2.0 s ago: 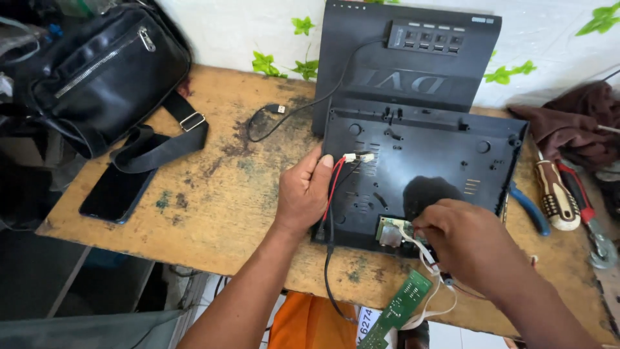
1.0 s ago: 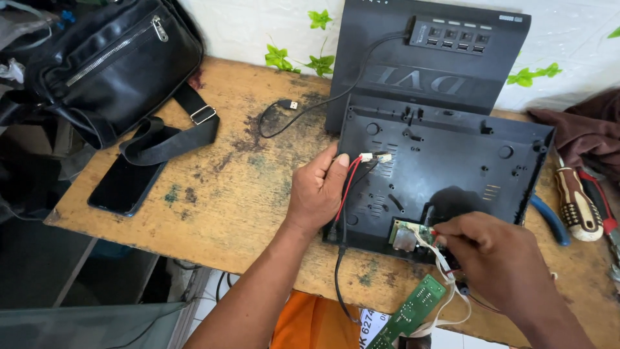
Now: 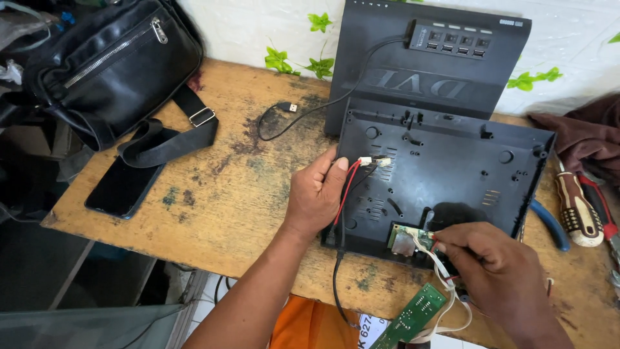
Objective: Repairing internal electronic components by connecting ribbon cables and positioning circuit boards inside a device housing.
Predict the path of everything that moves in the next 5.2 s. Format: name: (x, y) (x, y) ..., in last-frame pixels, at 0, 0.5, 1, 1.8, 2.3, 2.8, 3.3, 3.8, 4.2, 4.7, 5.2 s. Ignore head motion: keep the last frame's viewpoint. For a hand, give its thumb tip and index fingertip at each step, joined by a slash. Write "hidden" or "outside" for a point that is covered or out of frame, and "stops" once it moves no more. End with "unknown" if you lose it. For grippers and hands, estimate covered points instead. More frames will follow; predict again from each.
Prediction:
long green and brown circuit board: (409, 320) (409, 320) (409, 320) (406, 336) (404, 257) (415, 230) (412, 234) (417, 231) stops
left hand: (344, 162)/(352, 145) (343, 162)/(348, 141) (344, 162)/(350, 144) (343, 160)/(349, 141) (345, 161)/(349, 142) (356, 169)/(356, 146) (355, 170)/(352, 145) (346, 168)/(358, 148) (351, 168)/(357, 148) (352, 169)/(356, 149) (345, 166)/(356, 148)
right hand: (443, 246)/(436, 243) (436, 245)/(432, 237) (449, 248)/(436, 238) (415, 335)/(409, 307) (445, 261)/(442, 251) (450, 229)/(447, 215) (438, 224)/(438, 213) (413, 199)/(408, 184) (394, 177)/(383, 154) (388, 185)/(379, 173) (399, 191)/(396, 176)

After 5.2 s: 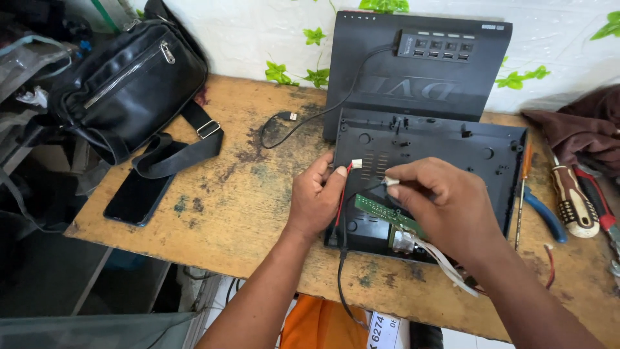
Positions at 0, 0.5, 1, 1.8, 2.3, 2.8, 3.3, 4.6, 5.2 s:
black plastic device housing: (427, 186) (425, 186) (425, 188) (426, 188) (424, 187) (421, 189) (419, 193) stops
red wires with white connector: (344, 186) (344, 186) (344, 186) (344, 186) (344, 186) (344, 186) (344, 186) (383, 185) (393, 181)
left hand: (342, 169)/(352, 152) (343, 167)/(351, 151) (338, 166)/(349, 147) (339, 166)/(349, 147) (340, 168)/(352, 150) (340, 170)/(353, 146) (340, 171)/(355, 152) (354, 181)/(333, 163) (367, 183)/(359, 169)
right hand: (393, 190)/(390, 176) (382, 181)/(378, 173) (362, 221)/(357, 205) (386, 273)/(393, 258) (389, 271)/(396, 254) (397, 268)/(405, 248) (387, 270)/(399, 254) (390, 264)/(396, 248) (390, 264)/(397, 248)

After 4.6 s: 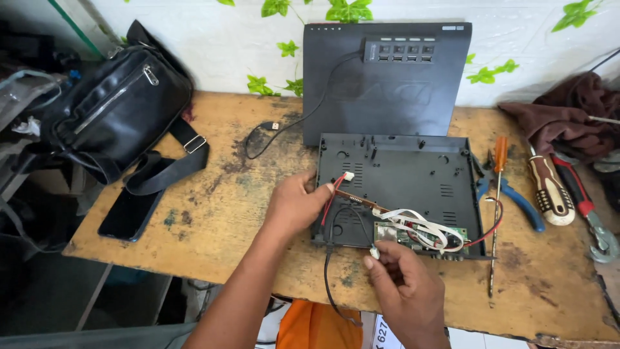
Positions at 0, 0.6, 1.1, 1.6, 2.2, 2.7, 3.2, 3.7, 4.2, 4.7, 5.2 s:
long green and brown circuit board: (389, 211) (389, 211) (389, 211) (389, 211) (388, 213) (388, 210) (396, 194) (401, 197) (399, 195) (402, 182) (407, 173)
red wires with white connector: (335, 187) (338, 184) (330, 178) (325, 187) (327, 186) (337, 193) (335, 190) (343, 188) (338, 183) (340, 185) (343, 177)
left hand: (330, 184)/(312, 168) (341, 185)/(337, 172) (331, 175)/(335, 171) (322, 187)/(324, 180) (325, 189)/(327, 180) (337, 195)/(336, 192) (333, 194)/(334, 190) (344, 195)/(344, 191) (336, 190)/(338, 185) (338, 192)/(342, 185) (338, 182)/(346, 177)
right hand: (369, 263)/(376, 246) (370, 262)/(378, 247) (370, 263)/(379, 245) (399, 268)/(392, 240) (418, 220)/(410, 209) (429, 221)/(428, 216) (430, 195)/(408, 186) (425, 198)/(419, 197) (424, 195)/(411, 196) (420, 203)/(405, 182) (425, 201)/(416, 172)

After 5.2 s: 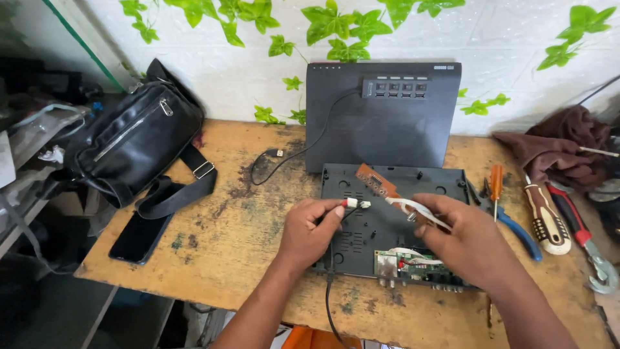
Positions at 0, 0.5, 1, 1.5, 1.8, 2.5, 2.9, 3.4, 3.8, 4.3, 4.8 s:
long green and brown circuit board: (403, 202) (393, 211) (391, 214) (385, 212) (384, 211) (387, 206) (387, 203) (390, 204) (390, 207) stops
red wires with white connector: (343, 204) (367, 219) (372, 221) (369, 219) (367, 219) (359, 224) (352, 218) (344, 212) (355, 219) (356, 219) hidden
left hand: (338, 209)/(346, 204) (363, 221)/(368, 211) (371, 223)/(375, 219) (365, 218)/(371, 213) (360, 218)/(370, 215) (357, 219)/(363, 216) (347, 218)/(355, 210) (357, 210)/(360, 204) (371, 217)/(374, 213) stops
right hand: (421, 229)/(413, 201) (412, 234)/(408, 207) (407, 234)/(406, 208) (400, 225)/(395, 201) (400, 227)/(394, 203) (407, 224)/(405, 202) (406, 222)/(406, 201) (405, 222)/(407, 203) (401, 225)/(405, 207) stops

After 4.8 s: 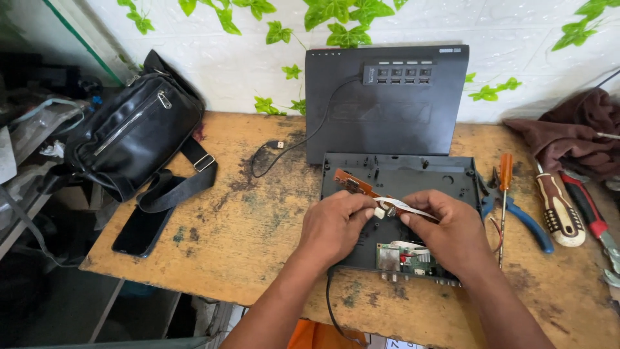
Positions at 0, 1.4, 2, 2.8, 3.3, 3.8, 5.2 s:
thin red and black wire: (499, 233) (499, 233) (499, 233) (454, 238) (459, 185) (454, 193) (454, 193)
left hand: (368, 206)/(374, 203) (342, 199)/(346, 183) (338, 197)/(336, 175) (335, 195)/(334, 179) (336, 195)/(335, 180) stops
right hand: (405, 217)/(406, 200) (413, 219)/(408, 198) (415, 213)/(411, 196) (454, 243)/(447, 233) (459, 232)/(457, 213) (423, 254)/(412, 252) (512, 291)/(502, 265)

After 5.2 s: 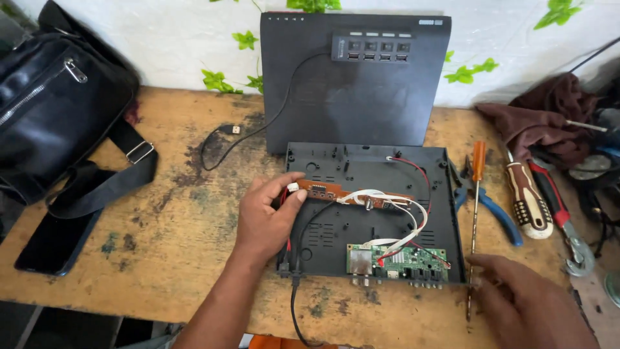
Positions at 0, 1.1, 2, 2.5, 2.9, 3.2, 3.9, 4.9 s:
long orange-handled screwdriver: (475, 218) (533, 284) (513, 300) (492, 312) (493, 297) (496, 304) (494, 287) (495, 301)
left hand: (301, 194)/(301, 176) (301, 185)/(300, 164) stops
right hand: (482, 287)/(471, 259) (449, 265)/(471, 265) (428, 276)/(437, 278) (412, 283)/(417, 284) (427, 270)/(433, 270) (422, 271)/(426, 275) (426, 259)/(430, 261) (423, 272)/(424, 274)

